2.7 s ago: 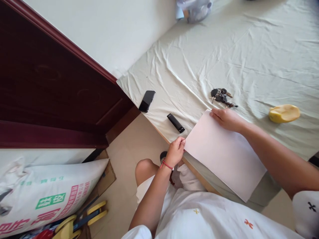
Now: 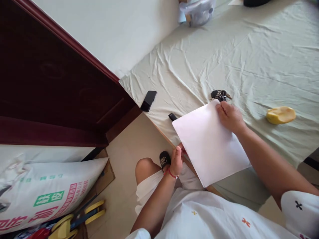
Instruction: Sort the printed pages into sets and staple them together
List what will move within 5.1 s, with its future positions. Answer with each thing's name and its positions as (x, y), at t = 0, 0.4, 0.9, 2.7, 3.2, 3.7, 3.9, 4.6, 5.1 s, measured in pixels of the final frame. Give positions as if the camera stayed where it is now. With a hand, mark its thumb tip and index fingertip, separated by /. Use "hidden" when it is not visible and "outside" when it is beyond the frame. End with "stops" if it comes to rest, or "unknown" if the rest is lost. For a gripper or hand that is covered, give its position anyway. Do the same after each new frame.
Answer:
stack of white printed pages: (210, 142) (203, 138) (206, 137) (207, 132) (205, 136) (205, 137) (205, 138) (206, 135) (209, 127)
left hand: (178, 144)/(186, 148) (179, 136)/(181, 143) (178, 137)/(181, 142) (177, 137)/(179, 137) (178, 137)/(180, 138) (179, 137)/(180, 141) (179, 137)/(181, 139) (177, 138)/(181, 142) (178, 138)/(181, 137)
right hand: (216, 105)/(221, 113) (209, 118)/(214, 117) (213, 114)/(212, 117) (219, 109)/(219, 108) unknown

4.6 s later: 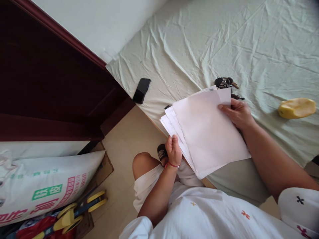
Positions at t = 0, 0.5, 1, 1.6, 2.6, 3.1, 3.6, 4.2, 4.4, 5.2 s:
stack of white printed pages: (207, 131) (212, 123) (212, 124) (206, 132) (208, 125) (202, 135) (207, 133) stops
left hand: (174, 135)/(179, 138) (176, 135)/(179, 133) (176, 135)/(179, 133) (178, 135)/(179, 133) (174, 136)/(178, 130) (174, 135)/(179, 133) (176, 135)/(179, 133) (178, 135)/(179, 136) (178, 135)/(179, 137) (183, 140)/(183, 137)
right hand: (219, 107)/(218, 103) (236, 95)/(237, 94) (228, 100)/(229, 95) (214, 110)/(214, 101) (225, 104)/(226, 100) unknown

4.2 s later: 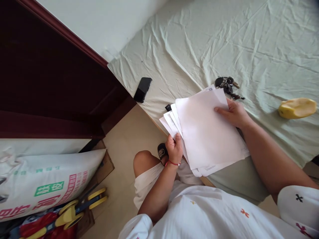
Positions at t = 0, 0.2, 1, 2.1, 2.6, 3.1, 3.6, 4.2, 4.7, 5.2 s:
stack of white printed pages: (207, 130) (206, 130) (206, 132) (223, 123) (223, 123) (209, 127) stops
left hand: (178, 133)/(179, 135) (178, 134)/(179, 135) (184, 139)/(183, 136) (177, 133)/(180, 131) (184, 133)/(184, 137) (176, 131)/(177, 137) (178, 133)/(180, 137) (180, 134)/(181, 138) (177, 132)/(178, 135) (175, 132)/(177, 138)
right hand: (213, 110)/(213, 104) (213, 110)/(213, 104) (212, 113)/(213, 102) (234, 100)/(238, 97) (236, 98)/(238, 95) (220, 107)/(221, 105) stops

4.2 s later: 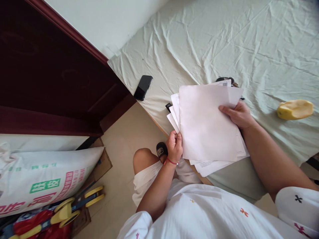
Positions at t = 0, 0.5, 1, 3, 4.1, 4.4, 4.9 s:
left hand: (180, 133)/(181, 136) (177, 130)/(178, 134) (174, 130)/(176, 137) unknown

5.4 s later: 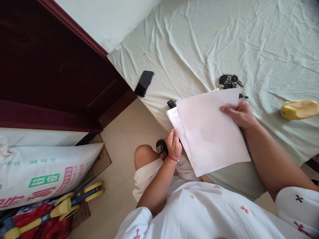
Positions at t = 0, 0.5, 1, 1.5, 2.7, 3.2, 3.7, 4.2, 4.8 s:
stack of white printed pages: (210, 131) (210, 132) (216, 122) (210, 133) (209, 134) (208, 135) (207, 133) stops
right hand: (220, 109)/(222, 110) (220, 109)/(222, 111) (237, 96)/(238, 95) unknown

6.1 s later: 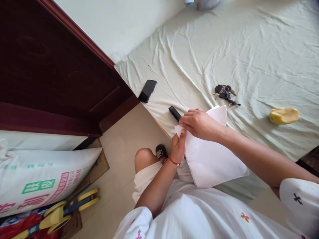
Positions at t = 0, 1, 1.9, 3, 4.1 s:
stack of white printed pages: (212, 151) (206, 145) (207, 147) (206, 146) (220, 142)
left hand: (184, 130)/(189, 132) (175, 128)/(174, 117) (175, 120)/(179, 119) (174, 120)/(178, 119) (182, 124)/(178, 125)
right hand: (180, 124)/(182, 129) (215, 124)/(214, 128) (215, 125)/(210, 126) (217, 123)/(212, 120) (223, 119)/(233, 124)

